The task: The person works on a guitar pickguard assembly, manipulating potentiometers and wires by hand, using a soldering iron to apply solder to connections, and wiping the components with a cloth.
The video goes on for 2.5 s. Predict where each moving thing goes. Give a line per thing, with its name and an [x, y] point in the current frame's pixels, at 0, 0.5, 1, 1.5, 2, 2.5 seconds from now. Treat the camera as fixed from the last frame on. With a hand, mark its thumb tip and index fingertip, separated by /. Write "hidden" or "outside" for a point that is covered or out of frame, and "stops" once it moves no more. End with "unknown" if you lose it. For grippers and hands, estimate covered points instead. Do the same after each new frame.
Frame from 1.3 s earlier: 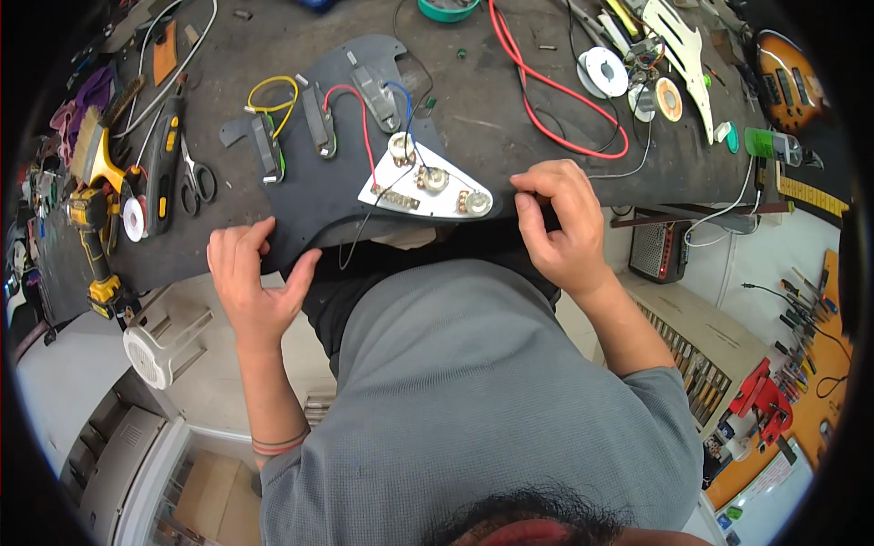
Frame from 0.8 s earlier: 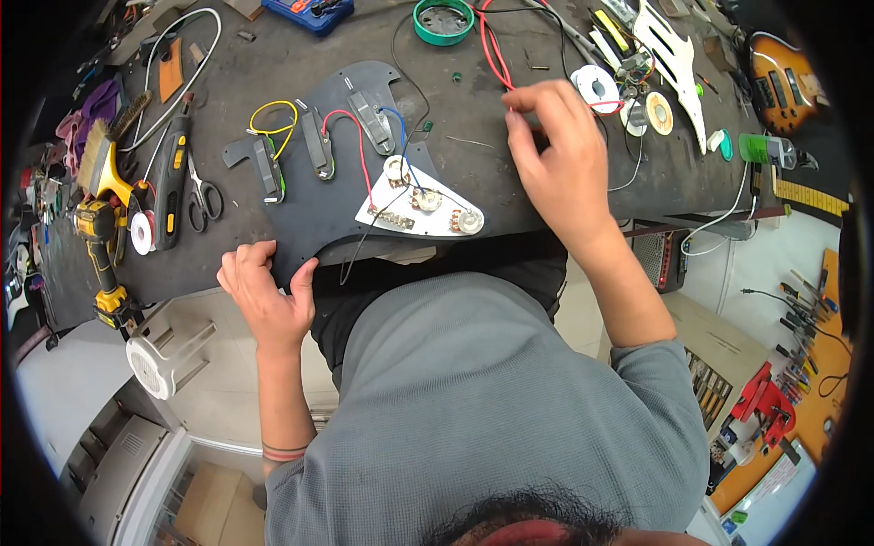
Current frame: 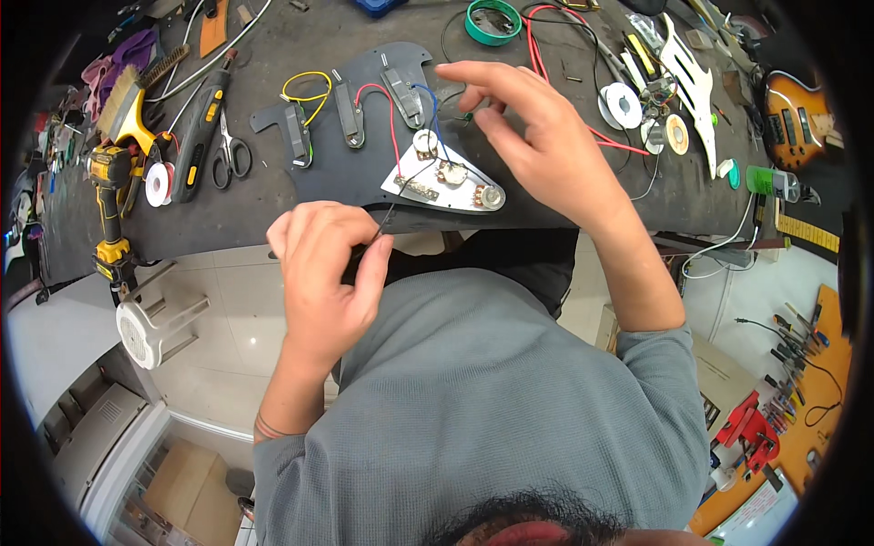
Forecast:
thin black wire of the pickguard assembly: [391, 212] [374, 78] [386, 76] stops
left hand: [386, 239]/[370, 227] [341, 41]/[334, 31] [278, 173]/[296, 146] [195, 154]/[202, 139] [207, 210]/[210, 200] [208, 189]/[204, 178]
right hand: [484, 111]/[464, 89] [414, 63]/[396, 53] [538, 86]/[527, 67] [672, 484]/[661, 475] [621, 257]/[611, 239] [511, 81]/[506, 68]

